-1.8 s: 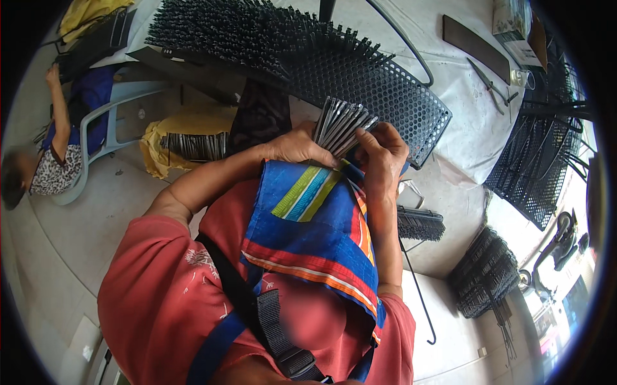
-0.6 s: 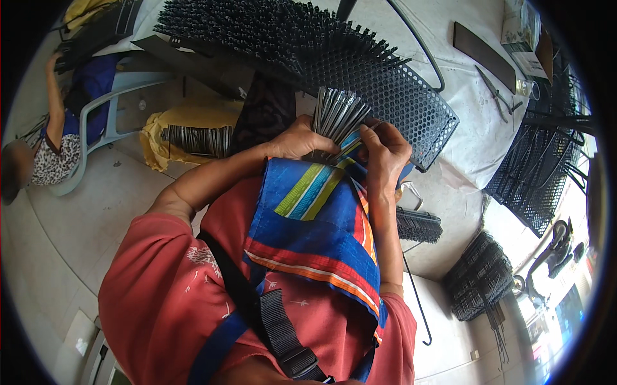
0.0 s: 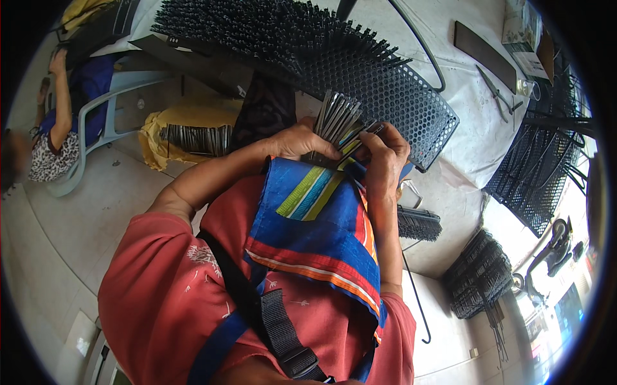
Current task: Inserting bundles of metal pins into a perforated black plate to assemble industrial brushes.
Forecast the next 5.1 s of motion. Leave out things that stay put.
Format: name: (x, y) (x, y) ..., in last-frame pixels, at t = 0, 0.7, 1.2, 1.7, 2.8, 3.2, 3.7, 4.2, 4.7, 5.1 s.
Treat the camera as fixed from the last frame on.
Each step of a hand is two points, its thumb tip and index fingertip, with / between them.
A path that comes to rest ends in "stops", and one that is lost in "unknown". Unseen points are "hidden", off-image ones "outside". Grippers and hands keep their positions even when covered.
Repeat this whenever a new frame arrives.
bundle of metal pins: (335, 123) (337, 121) (337, 122) (333, 120) (347, 114) (339, 126) (337, 120) (344, 125) (340, 121) (336, 114)
small bunch of metal pins: hidden hidden hidden hidden hidden hidden hidden (369, 139) (369, 135) (406, 118)
left hand: (337, 159)/(350, 138) (335, 152)/(346, 132) (333, 151)/(344, 135) (336, 149)/(347, 132) (353, 132)/(359, 128) (344, 157)/(353, 147) (336, 151)/(343, 144) (341, 154)/(352, 141) (340, 151)/(347, 130) (340, 148)/(348, 133)
right hand: (366, 133)/(366, 138) (366, 135)/(366, 128) (362, 128)/(361, 128) (364, 130)/(364, 134) (350, 162)/(349, 146) (380, 134)/(399, 109) (405, 125)/(397, 116) (372, 132)/(370, 131) (376, 128)/(375, 130) (433, 118)/(432, 113)

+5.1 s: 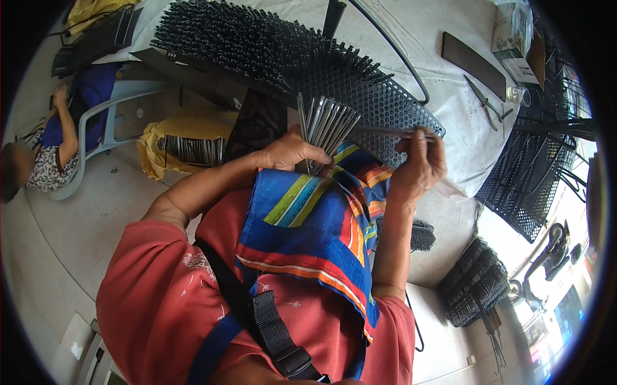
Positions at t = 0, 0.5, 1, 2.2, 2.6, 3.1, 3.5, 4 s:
small bunch of metal pins: (390, 133) (412, 100) (400, 90) hidden hidden hidden hidden hidden
small bunch of metal pins: hidden hidden hidden (402, 128) (421, 105) (409, 96) hidden hidden
right hand: (417, 132)/(416, 127) (426, 108)/(429, 105) (400, 87)/(405, 83) (413, 125)/(413, 125) (428, 108)/(434, 109) (411, 98)/(418, 94) (404, 115)/(409, 117) (386, 124)/(386, 127)

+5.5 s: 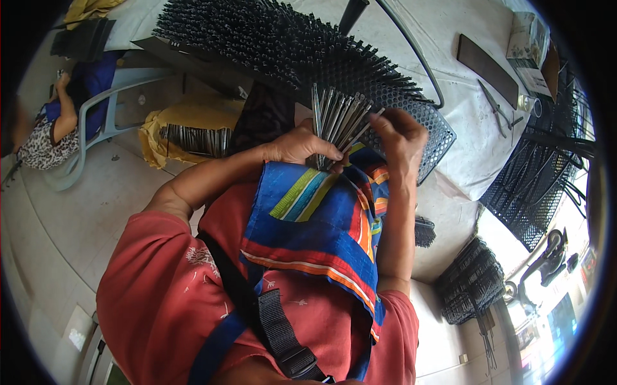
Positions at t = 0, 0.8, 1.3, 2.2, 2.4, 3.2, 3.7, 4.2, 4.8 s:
small bunch of metal pins: hidden hidden (370, 141) (423, 104) (429, 103) (418, 95) (404, 88) hidden hidden
right hand: (380, 115)/(383, 116) (369, 147)/(373, 142) (388, 124)/(387, 127) (437, 112)/(440, 109) (435, 106)/(440, 104) (424, 96)/(431, 95) (409, 94)/(415, 84) (375, 129)/(382, 129) (399, 129)/(397, 129)

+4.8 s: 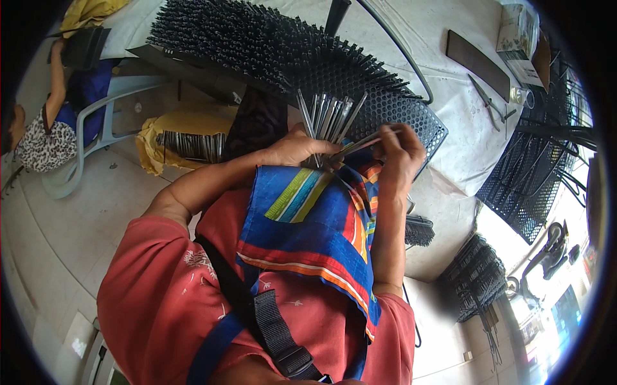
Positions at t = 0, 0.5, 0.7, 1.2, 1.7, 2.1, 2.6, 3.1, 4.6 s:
small bunch of metal pins: (364, 143) (421, 109) (421, 107) (405, 98) hidden hidden hidden hidden hidden
small bunch of metal pins: hidden hidden hidden hidden (360, 127) (350, 128) (357, 131) (357, 132) (393, 84)
left hand: (339, 152)/(342, 147) (337, 151)/(339, 146) (337, 151)/(338, 148) (336, 146)/(338, 144) (335, 155)/(338, 149) (321, 167)/(330, 157) (330, 158)/(334, 152) (319, 158)/(330, 130) (332, 148)/(334, 144)
right hand: (388, 127)/(385, 128) (432, 116)/(437, 113) (432, 113)/(437, 110) (414, 100)/(417, 95) (382, 115)/(388, 111) (366, 118)/(364, 115) (371, 121)/(367, 117) (364, 122)/(363, 129) (392, 93)/(397, 87)

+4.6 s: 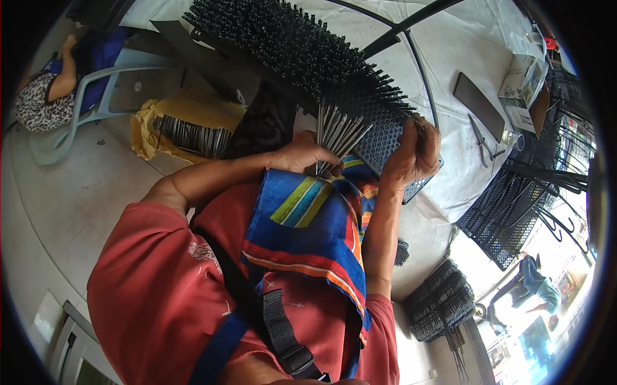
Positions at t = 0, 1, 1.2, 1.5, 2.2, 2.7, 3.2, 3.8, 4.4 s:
small bunch of metal pins: (411, 116) (395, 98) (390, 93) hidden hidden hidden hidden hidden hidden
small bunch of metal pins: hidden hidden hidden hidden (363, 156) (420, 139) (418, 129) (402, 135) (399, 109)
right hand: (408, 123)/(414, 119) (400, 105)/(405, 101) (397, 98)/(400, 92) (381, 132)/(390, 130) (373, 146)/(372, 146) (424, 142)/(428, 138) (418, 134)/(425, 129) (400, 140)/(405, 131) (405, 115)/(409, 109)

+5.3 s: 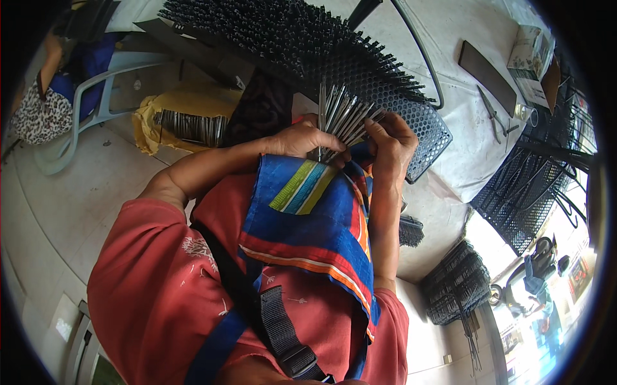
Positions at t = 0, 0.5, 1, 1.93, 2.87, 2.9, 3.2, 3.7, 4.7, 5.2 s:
bundle of metal pins: (340, 118) (340, 120) (334, 115) (340, 120) (353, 132) (354, 133) (354, 130) (353, 124) (354, 127) (353, 134)
small bunch of metal pins: hidden hidden (358, 135) (387, 144) (371, 149) (372, 149) (376, 146) (381, 147) (438, 118) (430, 107)
left hand: (345, 148)/(350, 146) (345, 153)/(350, 147) (345, 142)/(349, 139) (353, 135)/(357, 140) (351, 159)/(358, 154) (353, 162)/(360, 155) (354, 162)/(363, 153) (358, 158)/(363, 149) (356, 157)/(361, 151) (351, 161)/(359, 156)
right hand: (371, 120)/(373, 117) (371, 123)/(371, 127) (368, 123)/(370, 134) (371, 162)/(376, 155) (381, 141)/(382, 140) (381, 142)/(381, 139) (382, 142)/(385, 131) (387, 139)/(384, 142) (449, 125)/(454, 124) (432, 109)/(438, 106)

